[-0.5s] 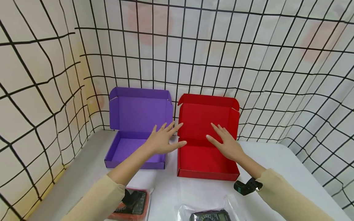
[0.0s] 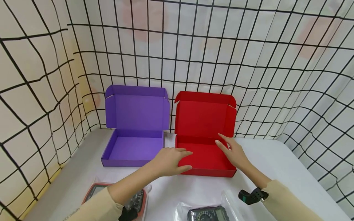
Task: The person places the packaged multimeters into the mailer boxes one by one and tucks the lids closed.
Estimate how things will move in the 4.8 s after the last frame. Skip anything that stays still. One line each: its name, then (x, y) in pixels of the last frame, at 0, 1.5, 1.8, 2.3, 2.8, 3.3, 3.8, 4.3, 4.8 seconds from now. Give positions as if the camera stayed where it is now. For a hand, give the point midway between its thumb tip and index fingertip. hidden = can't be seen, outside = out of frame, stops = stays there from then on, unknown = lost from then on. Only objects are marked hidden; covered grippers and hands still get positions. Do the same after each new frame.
black multimeter in clear bag: (207, 215) (207, 215) (215, 213) (215, 213) (215, 213) (216, 213) (214, 212) (209, 209) (204, 198)
left hand: (194, 159) (213, 216) (209, 215) (209, 216) unknown
right hand: (220, 138) (234, 157) stops

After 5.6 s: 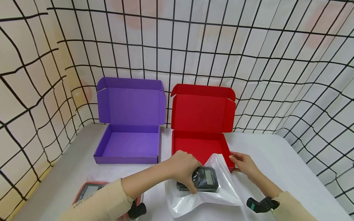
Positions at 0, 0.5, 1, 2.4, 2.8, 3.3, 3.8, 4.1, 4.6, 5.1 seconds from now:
black multimeter in clear bag: (199, 179) (200, 161) (202, 147) (200, 144) (200, 147) (200, 149) stops
left hand: (201, 182) (203, 163) (204, 149) (203, 146) (203, 148) (203, 149) (203, 149) (203, 148) (195, 143) (187, 143)

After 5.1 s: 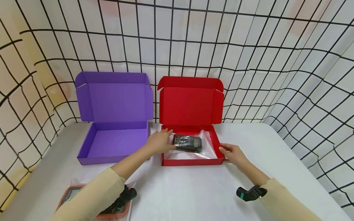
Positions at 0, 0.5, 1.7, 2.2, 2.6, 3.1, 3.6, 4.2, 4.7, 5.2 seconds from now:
red mailer box: (191, 124) (191, 124) (191, 124) (192, 124) (192, 124) (192, 124) (192, 125) (192, 127) (193, 129) (193, 132)
left hand: (176, 138) (174, 139) (164, 117) (166, 112) (166, 113) (165, 112) (165, 114) (163, 115) stops
right hand: (221, 146) (221, 146) (227, 117) (225, 110) (223, 111) (223, 112) (224, 113) (226, 117) (227, 119) (228, 120)

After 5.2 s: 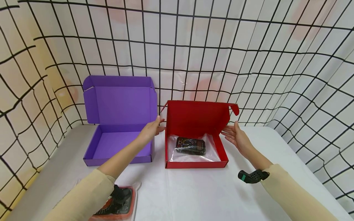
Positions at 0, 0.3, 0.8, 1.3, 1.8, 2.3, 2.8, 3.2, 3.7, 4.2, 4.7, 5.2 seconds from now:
red mailer box: (197, 134) (197, 137) (197, 140) (197, 145) (196, 146) (196, 148) stops
left hand: (165, 118) (166, 119) (167, 121) (167, 125) (169, 134) (172, 142) (172, 147) (173, 155) (173, 160) (173, 164) (172, 166) (172, 167)
right hand: (231, 123) (232, 125) (231, 127) (233, 129) (233, 134) (229, 145) (227, 150) (227, 155) (229, 159) (229, 161) stops

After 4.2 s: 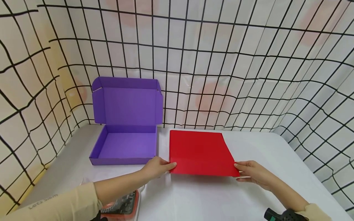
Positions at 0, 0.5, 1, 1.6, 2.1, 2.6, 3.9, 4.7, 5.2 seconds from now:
left hand: (177, 166) (176, 168) (176, 170) (174, 173) (176, 146) (176, 145) (177, 147) stops
right hand: (234, 166) (234, 168) (235, 168) (233, 168) (223, 162) (222, 166) (226, 166) stops

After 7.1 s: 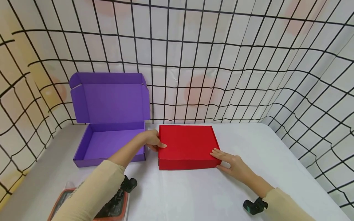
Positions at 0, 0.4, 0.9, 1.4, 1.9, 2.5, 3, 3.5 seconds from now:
right hand: (216, 160) (216, 160) (216, 156) (218, 140) (217, 142) stops

